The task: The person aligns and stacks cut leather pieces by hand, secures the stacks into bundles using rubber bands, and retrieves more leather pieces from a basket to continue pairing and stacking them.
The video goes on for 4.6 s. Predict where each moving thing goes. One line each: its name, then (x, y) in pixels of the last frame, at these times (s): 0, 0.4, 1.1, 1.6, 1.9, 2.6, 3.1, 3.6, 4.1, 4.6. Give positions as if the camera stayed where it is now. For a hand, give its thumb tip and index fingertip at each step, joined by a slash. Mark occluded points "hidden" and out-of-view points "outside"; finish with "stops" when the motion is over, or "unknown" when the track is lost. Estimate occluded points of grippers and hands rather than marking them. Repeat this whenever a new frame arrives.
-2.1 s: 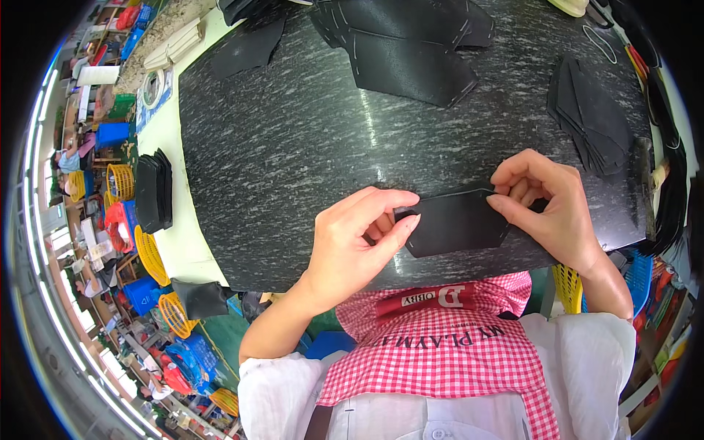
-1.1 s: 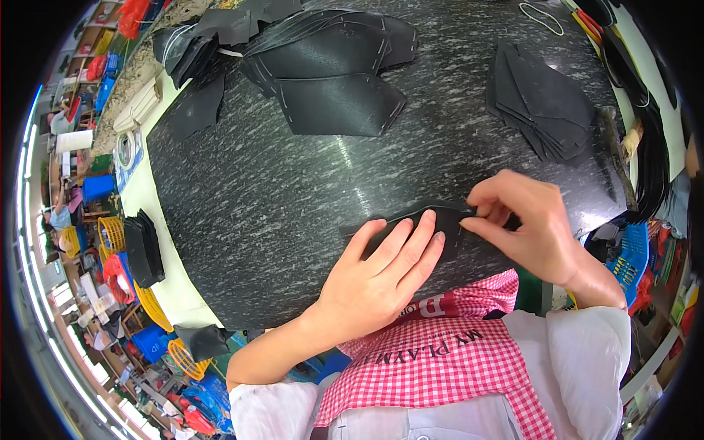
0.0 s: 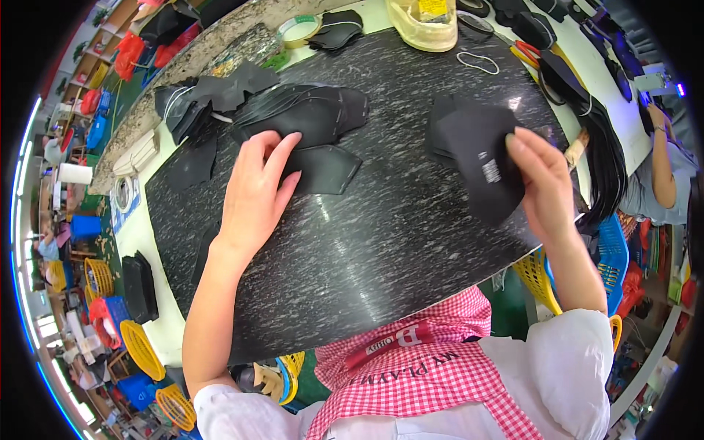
black leather piece: (319, 169) (309, 183) (389, 268) (392, 266) (390, 298) (201, 256) (201, 256) (201, 256) (201, 256) hidden
black leather piece: (305, 119) (305, 119) (305, 119) (305, 119) (305, 119) (295, 127) (394, 286) (391, 277) (385, 291) (190, 254)
matte black lining piece: (487, 163) (381, 269) hidden hidden hidden hidden hidden hidden hidden hidden
matte black lining piece: hidden (484, 134) (484, 134) (484, 134) (473, 133) (375, 273) hidden hidden hidden hidden
left hand: (298, 180)/(299, 141) (288, 195)/(282, 175) (356, 265)/(350, 247) (346, 263)/(360, 234) (362, 348)/(382, 307) (274, 133)/(267, 105) (357, 280)/(365, 262) (363, 269)/(359, 245) (375, 336)/(402, 292) (247, 211)/(249, 172)
right hand: (506, 150)/(491, 136) (408, 313)/(389, 257) (418, 254)/(414, 234) (438, 242)/(444, 228) (493, 144)/(491, 123) (379, 320)/(364, 286) (425, 273)/(412, 239) (418, 265)/(423, 250) (479, 184)/(482, 164) (482, 161)/(478, 141)

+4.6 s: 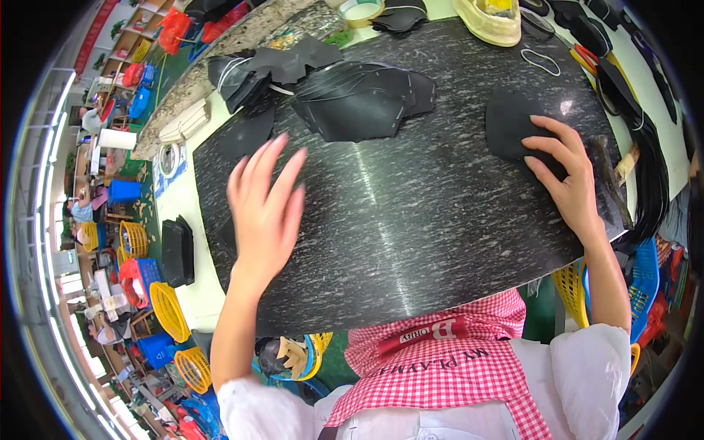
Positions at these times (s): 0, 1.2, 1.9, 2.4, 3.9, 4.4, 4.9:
black leather piece: (354, 113) (414, 259) (411, 258) hidden hidden hidden hidden
black leather piece: hidden (368, 104) (365, 104) (367, 111) (398, 257) stops
matte black lining piece: hidden (490, 136) (484, 149) (403, 254) hidden hidden hidden
matte black lining piece: hidden hidden hidden hidden (484, 146) (484, 146) (424, 222)
left hand: (296, 190)/(301, 152) (388, 259)/(379, 241) (336, 124)/(321, 93) (336, 126)/(335, 101) (372, 244)/(372, 224) (331, 151)/(327, 130) (336, 117)/(330, 98)
right hand: (532, 163)/(530, 142) (454, 239)/(454, 225) (513, 152)/(506, 131) (422, 154)/(414, 120) (439, 239)/(442, 217) (514, 167)/(507, 144) (463, 238)/(457, 212)

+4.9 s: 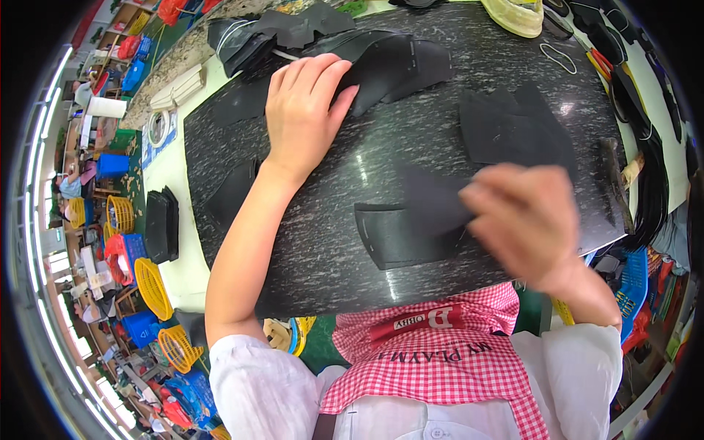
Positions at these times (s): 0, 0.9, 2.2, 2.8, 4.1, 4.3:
black leather piece: (374, 70) (415, 238) hidden hidden hidden hidden
black leather piece: hidden hidden (354, 86) (418, 217) (430, 227) (422, 246)
matte black lining piece: hidden (516, 136) (407, 232) hidden hidden hidden
left hand: (351, 83)/(348, 61) (382, 227)/(376, 192) (347, 88)/(339, 67) (383, 210)/(391, 162) (405, 242)/(406, 195) (374, 256)/(365, 223)
right hand: (479, 222)/(478, 193) (461, 241)/(460, 230) (438, 208)/(432, 169) (450, 204)/(459, 186) (447, 236)/(457, 206) (470, 238)/(478, 203)

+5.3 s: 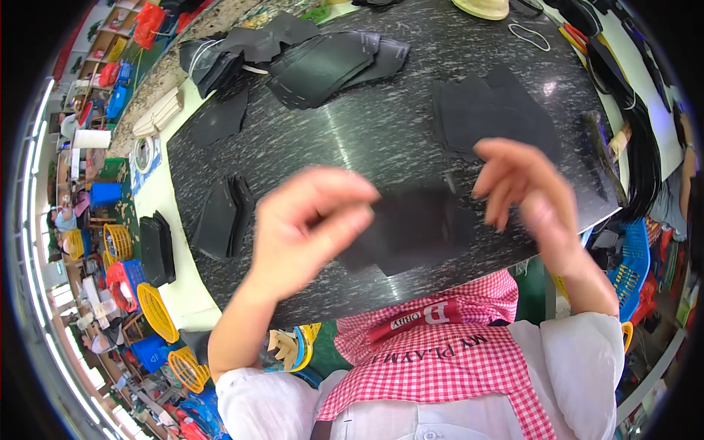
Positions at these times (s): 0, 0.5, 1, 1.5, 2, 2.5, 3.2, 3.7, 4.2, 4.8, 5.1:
black leather piece: (401, 229) (426, 244) (425, 244) (415, 243) (423, 241) hidden hidden hidden hidden hidden hidden
black leather piece: (319, 68) (319, 68) (319, 68) (319, 68) (331, 59) (417, 246) (413, 255) (408, 252) (412, 254) hidden hidden
black leather piece: hidden hidden hidden hidden hidden (323, 68) (323, 68) (323, 68) (326, 68) (418, 257) (419, 258)
matte black lining piece: hidden hidden hidden hidden hidden hidden (494, 113) (494, 113) (524, 193) hidden hidden
left hand: (362, 213)/(363, 184) (399, 239)/(395, 221) (400, 240)/(394, 226) (351, 213)/(348, 209) (312, 78)/(295, 53) (385, 252)/(376, 215) (382, 252)/(377, 225) (331, 136)/(314, 105) (320, 82)/(302, 55) (393, 266)/(393, 231) (390, 258)/(386, 226)
right hand: (494, 210)/(477, 170) (467, 228)/(472, 208) (478, 233)/(479, 214) (459, 246)/(426, 235) (513, 132)/(510, 114) (467, 235)/(452, 183) (457, 246)/(458, 240) (463, 257)/(450, 242) (504, 180)/(495, 155) (467, 250)/(462, 225) (464, 255)/(462, 249)

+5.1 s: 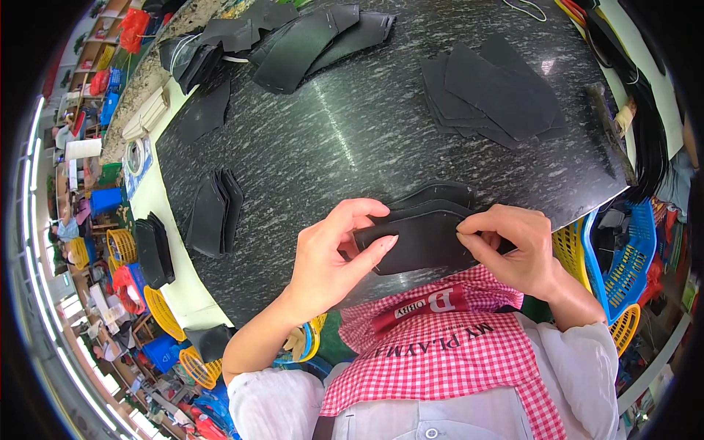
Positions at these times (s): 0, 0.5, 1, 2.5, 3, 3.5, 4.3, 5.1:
black leather piece: (416, 242) (421, 236) (411, 238) (198, 209) stops
black leather piece: (295, 51) (295, 51) (295, 51) (325, 59) (407, 241) (410, 233) (414, 229) hidden
black leather piece: hidden hidden hidden hidden (307, 35) (307, 35) (309, 36) (424, 244)
matte black lining piece: hidden hidden hidden hidden (496, 92) (496, 92) (476, 94) (408, 212)
left hand: (388, 243)/(382, 210) (392, 228)/(380, 202) (354, 213)/(343, 196) (310, 100)/(291, 83) (377, 251)/(382, 218) (384, 237)/(386, 217) (296, 53)/(277, 34) (367, 253)/(352, 218)
right hand: (466, 236)/(463, 230) (497, 203)/(497, 195) (457, 253)/(455, 244) (490, 171)/(478, 146) (462, 226)/(461, 196) (455, 218)/(463, 207) (519, 109)/(512, 84) (488, 235)/(475, 187)

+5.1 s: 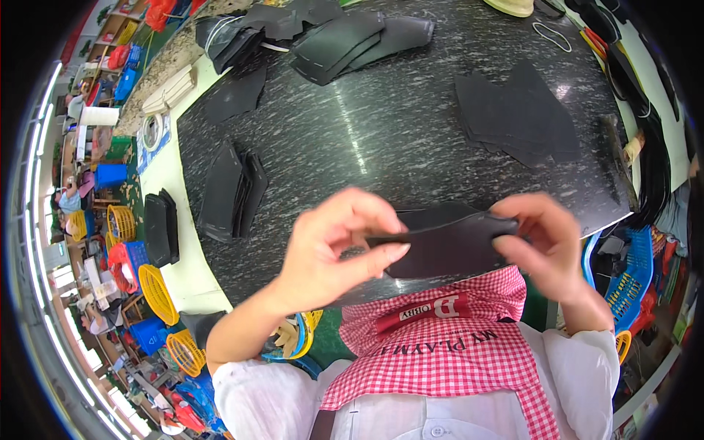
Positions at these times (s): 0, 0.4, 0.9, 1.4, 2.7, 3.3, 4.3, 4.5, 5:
black leather piece: (445, 246) (427, 241) (434, 241) (432, 236) hidden hidden hidden hidden hidden
black leather piece: (337, 42) (337, 42) (337, 42) (347, 36) (424, 248) (422, 244) hidden hidden hidden
black leather piece: hidden hidden hidden hidden (336, 49) (336, 49) (355, 47) (426, 232) (423, 243)
matte black lining piece: hidden hidden hidden hidden (512, 117) (512, 117) (410, 235) hidden hidden
left hand: (390, 250)/(381, 215) (396, 239)/(391, 215) (403, 240)/(400, 228) (335, 50)/(314, 26) (382, 255)/(389, 224) (387, 246)/(384, 216) (338, 53)/(323, 33) (394, 240)/(390, 204) (394, 240)/(392, 217)
right hand: (505, 243)/(498, 198) (477, 235)/(476, 224) (474, 247)/(469, 235) (522, 135)/(517, 117) (467, 238)/(465, 207) (472, 229)/(483, 207) (445, 258)/(438, 226) (487, 248)/(483, 190) (467, 233)/(476, 210)

